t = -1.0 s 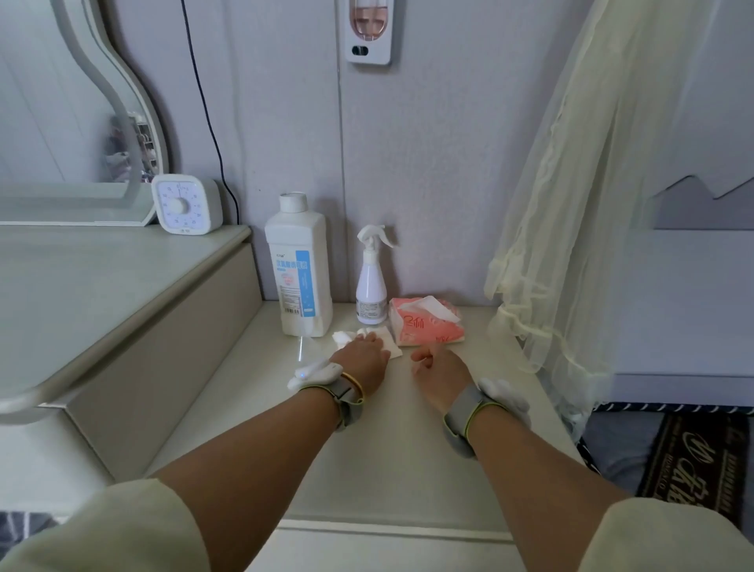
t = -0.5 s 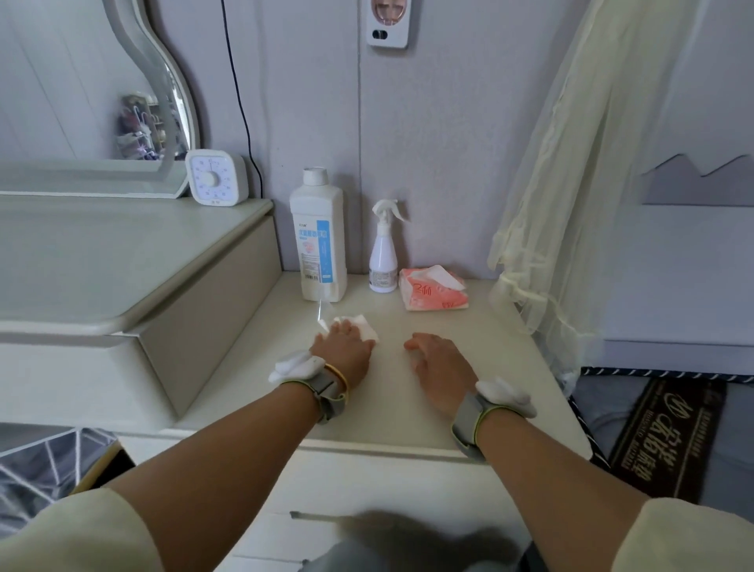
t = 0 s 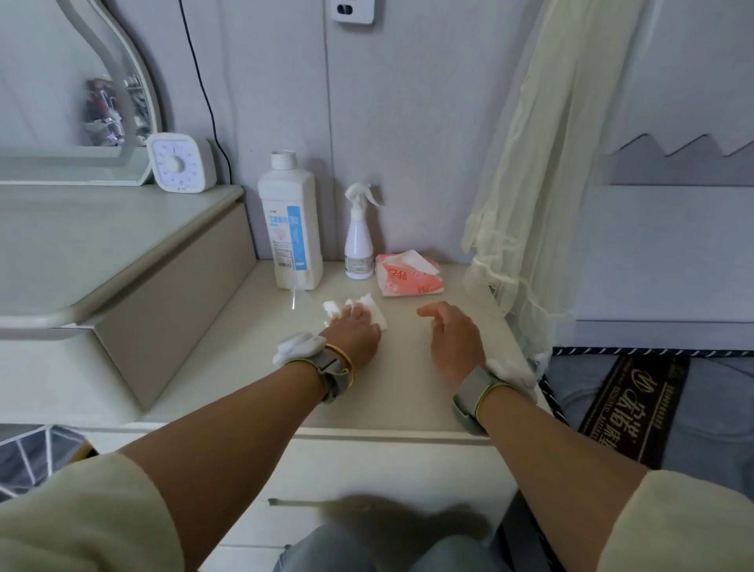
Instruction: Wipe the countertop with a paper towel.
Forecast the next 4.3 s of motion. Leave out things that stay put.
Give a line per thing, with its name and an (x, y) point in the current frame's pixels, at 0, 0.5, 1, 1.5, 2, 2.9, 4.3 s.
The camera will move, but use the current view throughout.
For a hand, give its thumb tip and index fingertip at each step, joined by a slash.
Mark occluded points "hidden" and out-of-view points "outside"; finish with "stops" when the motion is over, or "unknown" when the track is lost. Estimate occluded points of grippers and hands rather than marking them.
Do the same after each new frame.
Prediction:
white paper towel: (356, 311) (454, 317) (353, 323) (270, 335) (436, 348) (250, 343) (403, 390)
left hand: (371, 324)/(362, 309) (465, 341)/(475, 332) (371, 339)/(368, 331) (291, 349)/(297, 341) (462, 373)/(468, 357) (295, 353)/(277, 342) (397, 394)/(392, 373)
right hand: (439, 321)/(420, 310) (483, 333)/(472, 326) (464, 347)/(448, 344) (466, 346)/(449, 342) (479, 340)/(464, 334) (469, 348)/(452, 344) (413, 396)/(404, 384)

